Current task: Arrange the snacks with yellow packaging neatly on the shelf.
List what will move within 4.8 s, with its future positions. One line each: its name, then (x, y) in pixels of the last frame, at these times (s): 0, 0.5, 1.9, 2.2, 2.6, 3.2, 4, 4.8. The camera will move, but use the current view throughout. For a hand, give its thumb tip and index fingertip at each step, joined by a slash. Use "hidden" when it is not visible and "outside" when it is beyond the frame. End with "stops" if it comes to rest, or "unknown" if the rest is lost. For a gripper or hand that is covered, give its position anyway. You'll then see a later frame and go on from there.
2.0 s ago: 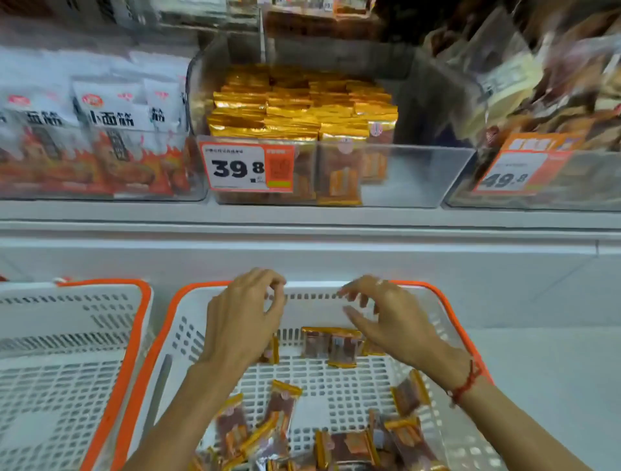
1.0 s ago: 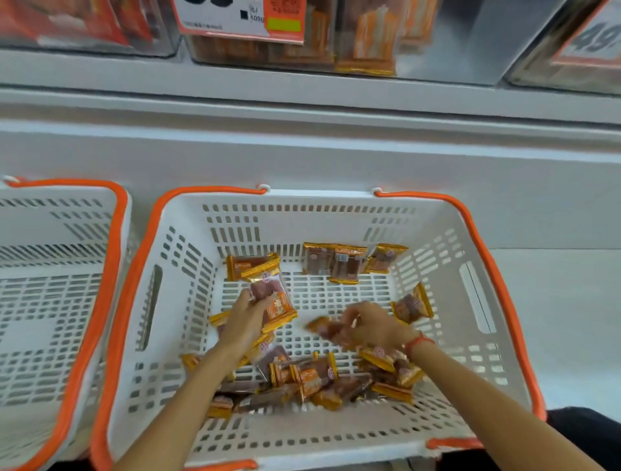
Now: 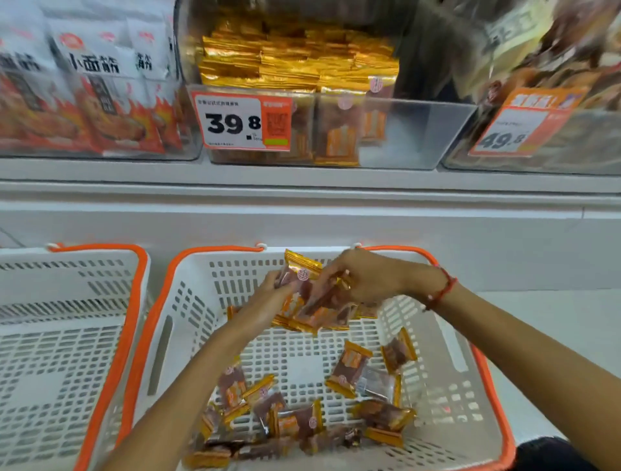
bunch of yellow snack packets: (299, 289) (417, 24) (389, 131) stops
bunch of yellow snack packets: (258, 308) (258, 308) (258, 308) (258, 308) (259, 305) (289, 299) (297, 307) (287, 286)
left hand: (300, 275)/(292, 266) (400, 13)/(386, 15) (265, 222)/(279, 221) (245, 333)/(257, 308) (253, 331)/(243, 308) (290, 296)/(304, 304) (304, 304)/(306, 305) (283, 277)/(302, 282)
right hand: (335, 299)/(313, 291) (411, 29)/(407, 19) (389, 184)/(391, 172) (337, 329)/(327, 301) (307, 326)/(313, 318) (317, 322)/(306, 305) (331, 286)/(331, 280) (309, 295)/(308, 288)

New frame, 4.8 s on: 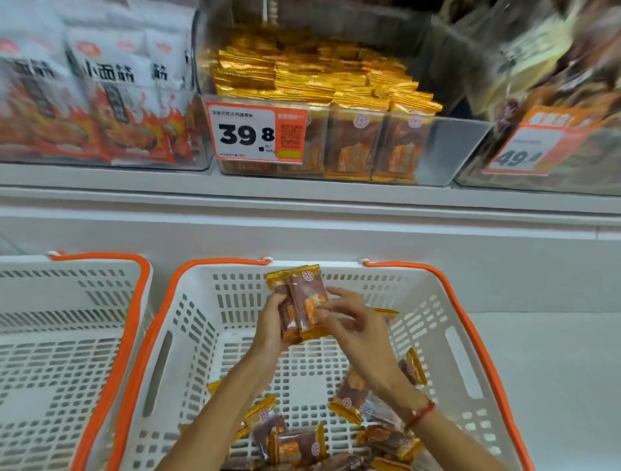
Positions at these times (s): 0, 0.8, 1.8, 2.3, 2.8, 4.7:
bunch of yellow snack packets: (299, 304) (501, 53) outside (420, 28) (407, 63) hidden
bunch of yellow snack packets: (297, 445) hidden hidden hidden hidden (304, 428)
left hand: (289, 292)/(309, 298) (472, 104)/(476, 55) (447, 30)/(428, 40) (414, 50)/(407, 26) (396, 88)/(405, 47) (292, 427)/(292, 416)
right hand: (317, 313)/(316, 305) (449, 120)/(470, 47) (460, 22)/outside (469, 75)/(479, 56) (470, 77)/(468, 68) unknown

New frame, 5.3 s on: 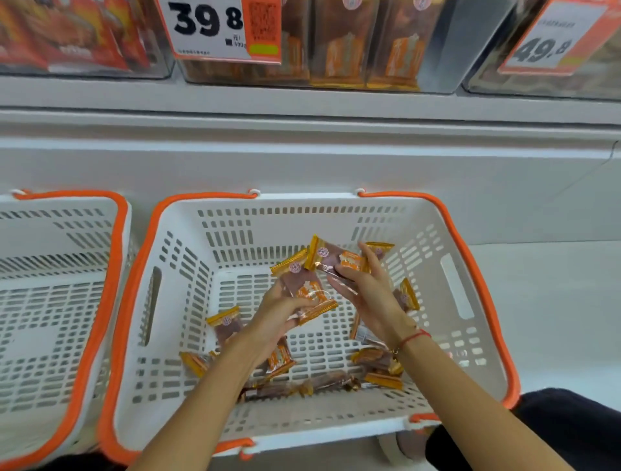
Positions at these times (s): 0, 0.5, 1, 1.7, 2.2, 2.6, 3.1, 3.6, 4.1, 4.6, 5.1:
bunch of yellow snack packets: (303, 286) (264, 280) (272, 272) (284, 243) (295, 223) (308, 186) outside outside outside outside outside
yellow snack packet: (328, 382) (319, 384) (336, 263) (301, 248) (342, 187) hidden hidden hidden hidden hidden hidden
left hand: (318, 300)/(311, 275) (265, 269)/(265, 268) (270, 260)/(276, 262) (276, 233)/(294, 232) (281, 209)/(296, 219) (316, 153)/(316, 168) outside outside outside outside outside
right hand: (338, 268)/(356, 244) (323, 382)/(328, 370) (343, 275)/(334, 275) (327, 235)/(300, 233) (348, 193)/(344, 185) (316, 189)/(328, 154) outside outside outside outside outside

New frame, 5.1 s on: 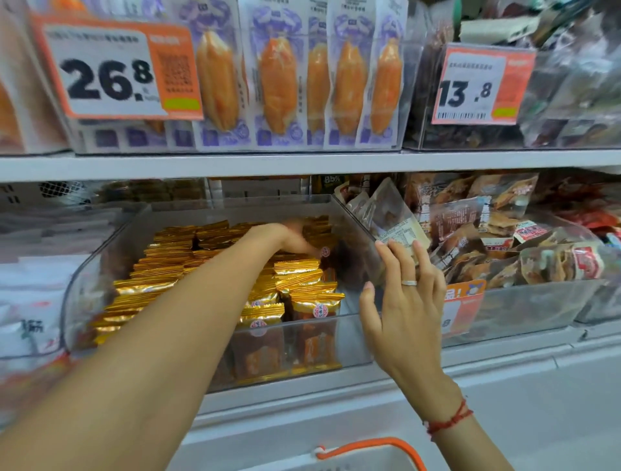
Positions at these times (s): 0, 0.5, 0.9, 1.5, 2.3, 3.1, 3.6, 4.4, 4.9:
bunch of yellow snack packets: (318, 241) (289, 281) hidden hidden hidden hidden hidden hidden hidden
bunch of yellow snack packets: outside outside outside outside outside outside outside (335, 274) (326, 229)
left hand: (325, 253)/(314, 229) outside/(233, 457) outside outside outside outside outside (338, 264)/(338, 254) (328, 223)/(321, 231)
right hand: (371, 283)/(382, 245) outside outside outside outside outside outside/(267, 441) (340, 281)/(335, 230) (349, 281)/(382, 239)

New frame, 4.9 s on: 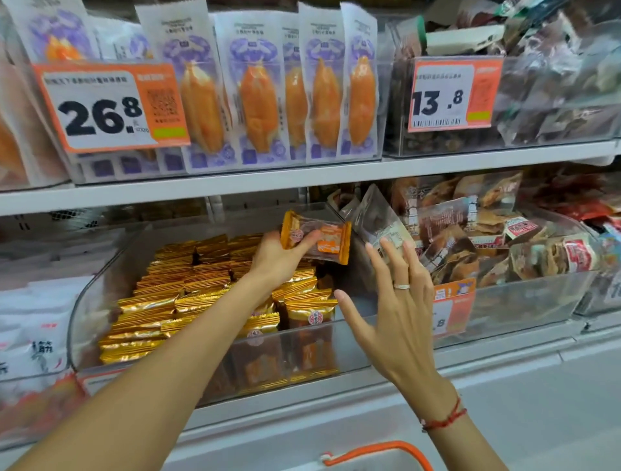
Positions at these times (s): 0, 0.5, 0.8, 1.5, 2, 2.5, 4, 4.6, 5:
bunch of yellow snack packets: (316, 238) (327, 264) (324, 263) (318, 279) stops
left hand: (319, 232)/(313, 240) (337, 275)/(323, 250) (333, 269)/(321, 243) (257, 361)/(268, 354) outside outside outside outside outside
right hand: (341, 288)/(371, 245) (344, 286)/(369, 249) (344, 287)/(369, 248) (357, 388)/(353, 361) outside outside outside outside outside/(248, 435)

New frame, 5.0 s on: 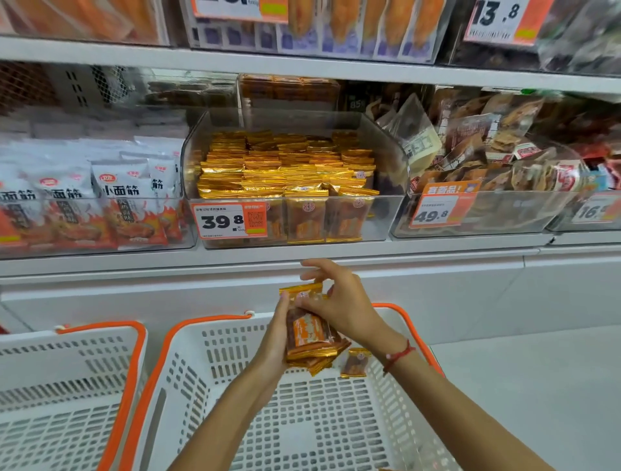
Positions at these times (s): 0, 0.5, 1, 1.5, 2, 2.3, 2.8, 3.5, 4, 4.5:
bunch of yellow snack packets: (310, 328) (300, 265) (364, 177) (362, 140) (360, 166) (364, 169) (362, 172) (344, 154) (365, 182) (336, 186)
left hand: (291, 294)/(316, 306) (275, 248)/(315, 251) (368, 177)/(356, 155) (376, 138)/(330, 127) (364, 174)/(347, 145) (361, 173)/(362, 141) (373, 194)/(370, 146) (339, 149)/(335, 141) (372, 176)/(372, 170) (341, 183)/(330, 183)
right hand: (294, 298)/(299, 263) (299, 268)/(302, 227) (367, 191)/(360, 145) (403, 176)/(420, 153) (392, 186)/(407, 163) (374, 198)/(375, 191) (400, 171)/(395, 167) (358, 177)/(354, 178) (377, 190)/(376, 184) (365, 169)/(363, 170)

